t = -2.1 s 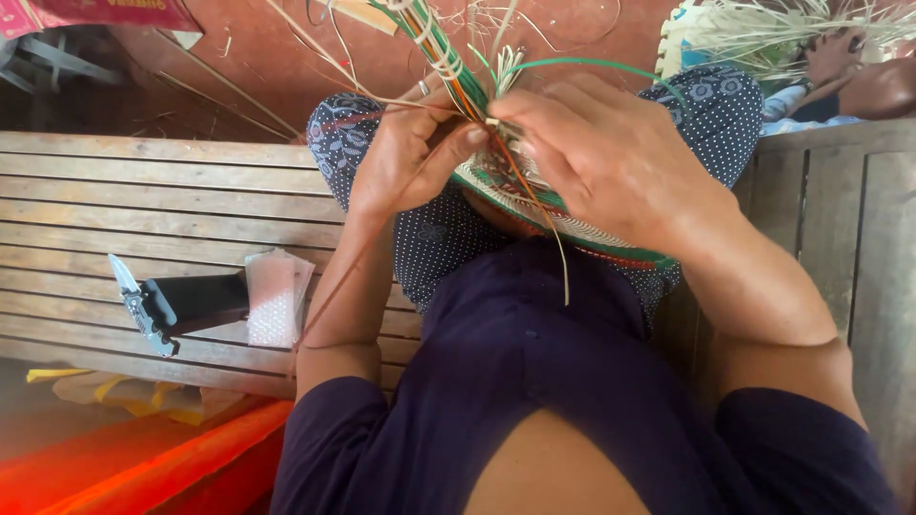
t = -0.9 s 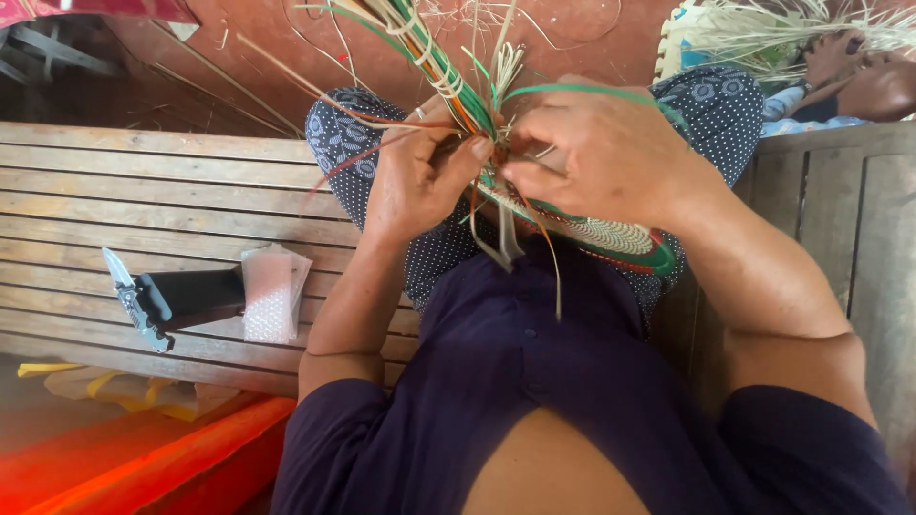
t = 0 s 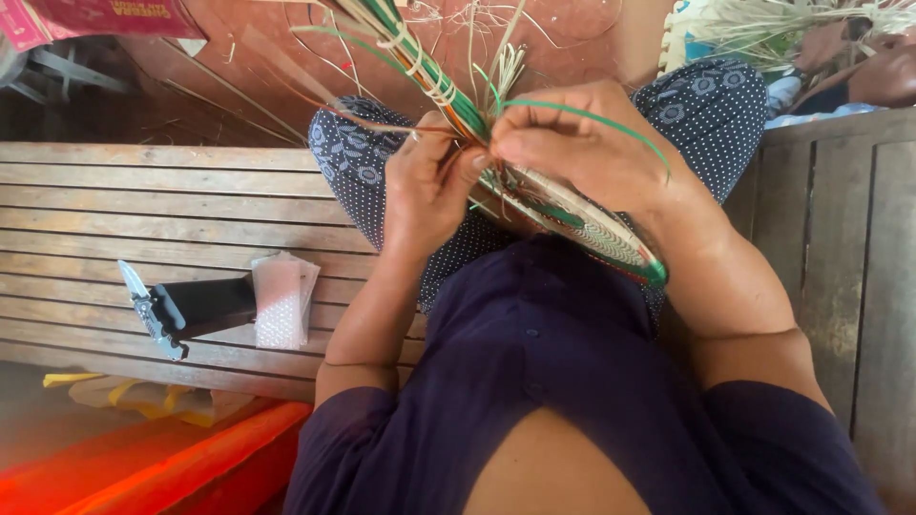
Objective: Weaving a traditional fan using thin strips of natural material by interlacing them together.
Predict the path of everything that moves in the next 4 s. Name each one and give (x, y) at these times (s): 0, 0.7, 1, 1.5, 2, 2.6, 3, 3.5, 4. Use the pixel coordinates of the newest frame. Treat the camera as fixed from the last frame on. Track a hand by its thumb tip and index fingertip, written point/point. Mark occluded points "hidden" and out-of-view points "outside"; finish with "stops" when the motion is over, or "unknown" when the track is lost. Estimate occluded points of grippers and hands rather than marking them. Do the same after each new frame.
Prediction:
woven fan with green and red trim and loose strips: (532, 200) (481, 139) (496, 158) (493, 169) (489, 151) (489, 155) (495, 160) stops
left hand: (485, 152)/(479, 146) (445, 77)/(465, 64) (478, 115)/(483, 122) (478, 107)/(462, 114) (480, 61)/(460, 96) (487, 52)/(492, 75) (504, 82)/(494, 96) (510, 81)/(504, 85) (492, 71)/(484, 93)
right hand: (500, 147)/(502, 157) (446, 197)/(439, 185) (552, 102)/(537, 73) (502, 106)/(491, 90) (534, 76)/(522, 64) (490, 133)/(477, 127) (530, 131)/(497, 129) (511, 82)/(508, 83) (535, 70)/(526, 61)

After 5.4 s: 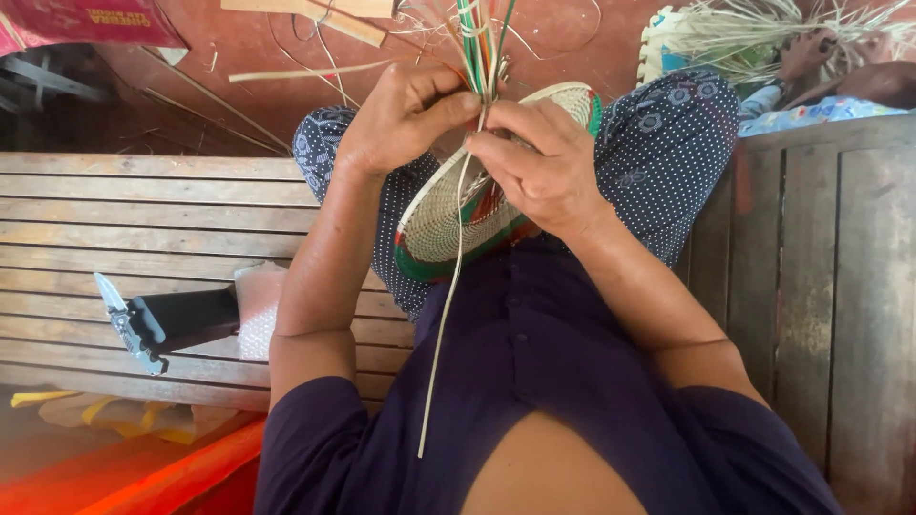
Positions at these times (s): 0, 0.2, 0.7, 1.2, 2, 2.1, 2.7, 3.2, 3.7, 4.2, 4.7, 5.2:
woven fan with green and red trim and loose strips: (487, 186) (485, 183) (492, 196) (503, 196) (493, 190) (486, 184) (481, 182) (480, 187) (483, 184) (492, 187) (504, 185) (521, 160)
left hand: (479, 97)/(474, 121) (481, 103)/(451, 127) (472, 155)/(489, 140) (487, 158)/(496, 140) (480, 132)/(490, 116) (482, 119)/(487, 111) (473, 101)/(463, 119) (472, 106)/(456, 124) (468, 105)/(461, 123) (466, 109)/(462, 127) (460, 107)/(456, 113) (465, 80)/(436, 101)
right hand: (477, 131)/(469, 141) (487, 135)/(481, 139) (501, 150)/(498, 140) (507, 157)/(509, 161) (506, 145)/(506, 138) (506, 136)/(508, 130) (502, 133)/(506, 99) (468, 120)/(472, 120) (462, 89)/(509, 115) (463, 121)/(475, 113) (489, 133)/(474, 125) (552, 109)/(548, 80)

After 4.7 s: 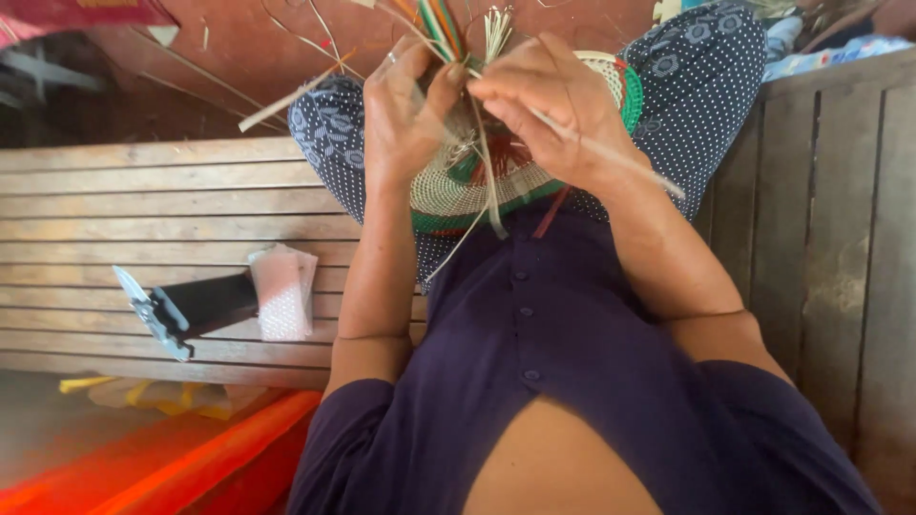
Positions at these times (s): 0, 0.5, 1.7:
woven fan with green and red trim and loose strips: (508, 150) (524, 122) (500, 136)
left hand: (457, 68)/(453, 75) (459, 37)/(429, 63) (471, 56)/(487, 57)
right hand: (488, 94)/(472, 87) (554, 62)/(548, 30) (476, 136)/(473, 137)

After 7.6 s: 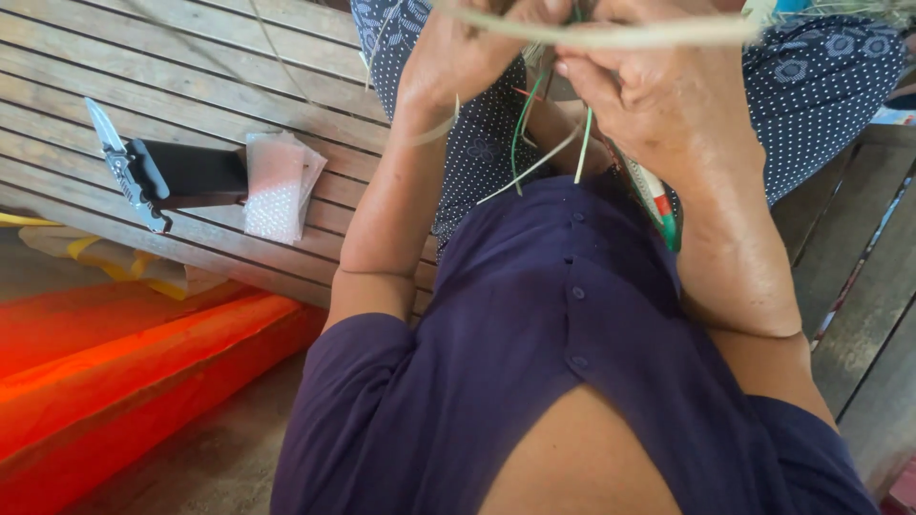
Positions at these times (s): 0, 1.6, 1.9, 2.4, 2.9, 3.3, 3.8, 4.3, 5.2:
woven fan with green and red trim and loose strips: (572, 107) (623, 95) (639, 100) (645, 101) (629, 107) (631, 113) (648, 105) (648, 98) (631, 109)
left hand: outside/(537, 22) outside outside/(611, 3) outside/(651, 12) outside/(698, 3) outside/(658, 25) outside/(654, 23) outside/(607, 11) outside/(606, 6)
right hand: (562, 56)/(556, 44) outside outside outside outside/(668, 5) (651, 84)/(642, 62) (701, 0)/(685, 8) outside (636, 28)/(633, 46)

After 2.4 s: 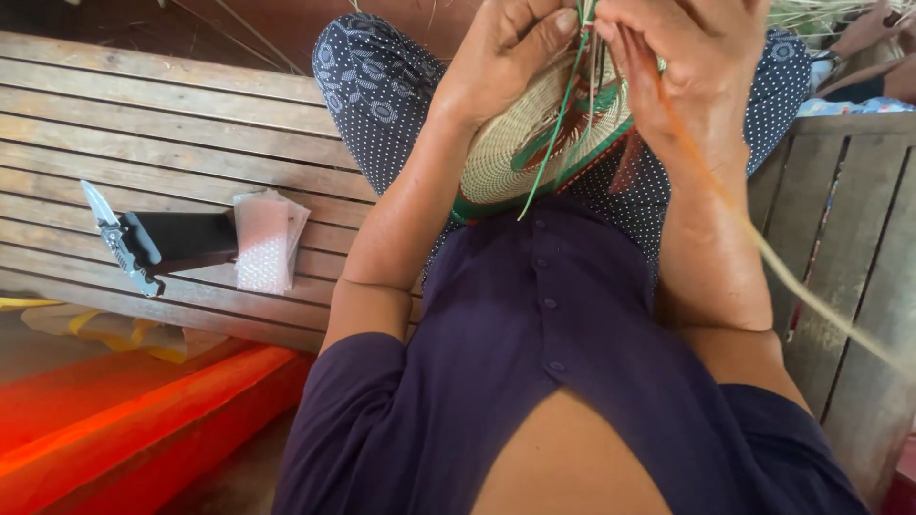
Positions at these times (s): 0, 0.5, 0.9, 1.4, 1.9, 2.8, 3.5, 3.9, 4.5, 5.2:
woven fan with green and red trim and loose strips: (565, 122) (551, 129) (555, 134) (567, 125) (571, 119) (556, 130) (566, 130) (585, 128) (573, 124) (565, 122)
left hand: (574, 17)/(560, 48) (581, 20)/(595, 37) (581, 24)/(564, 58) (578, 24)/(563, 57) (564, 16)/(522, 52) (553, 15)/(521, 48) (568, 23)/(517, 60) (569, 32)/(550, 46) (555, 15)/(522, 48) (563, 10)/(515, 49)
right hand: outside/(603, 19) (585, 30)/(562, 43) (566, 107)/(554, 90) (585, 36)/(574, 43) outside (540, 64)/(543, 78) (560, 70)/(578, 78) (610, 2)/(609, 43) (574, 17)/(586, 40) (538, 95)/(543, 98)

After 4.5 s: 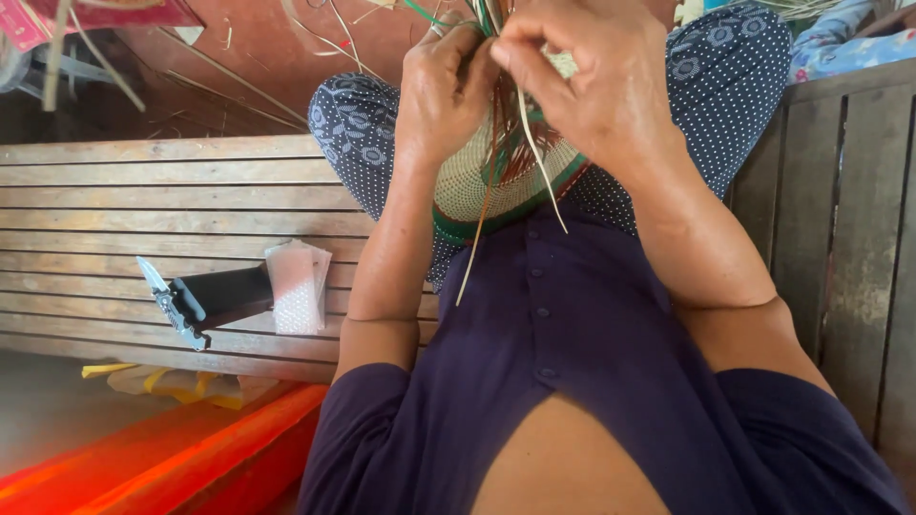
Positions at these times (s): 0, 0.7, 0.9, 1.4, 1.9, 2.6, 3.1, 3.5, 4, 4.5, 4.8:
woven fan with green and red trim and loose strips: (527, 136) (519, 135) (521, 137) (528, 143) (530, 140) (540, 136) (538, 132) (505, 139) (517, 147) (512, 149) (523, 146)
left hand: (493, 42)/(472, 76) (494, 38)/(465, 79) (496, 42)/(462, 80) (500, 49)/(476, 81) (503, 57)/(482, 72) (503, 66)/(505, 69) (483, 48)/(497, 49) (482, 97)/(483, 86) (491, 81)/(496, 99) (489, 78)/(475, 105) (490, 81)/(498, 102)
right hand: (499, 44)/(516, 61) (487, 116)/(492, 118) (518, 114)/(511, 110) (519, 72)/(537, 72) (509, 75)/(536, 79) (530, 81)/(515, 72) (553, 54)/(551, 37) (522, 103)/(515, 97) (542, 96)/(532, 88) (489, 82)/(490, 87) (499, 116)/(494, 121)

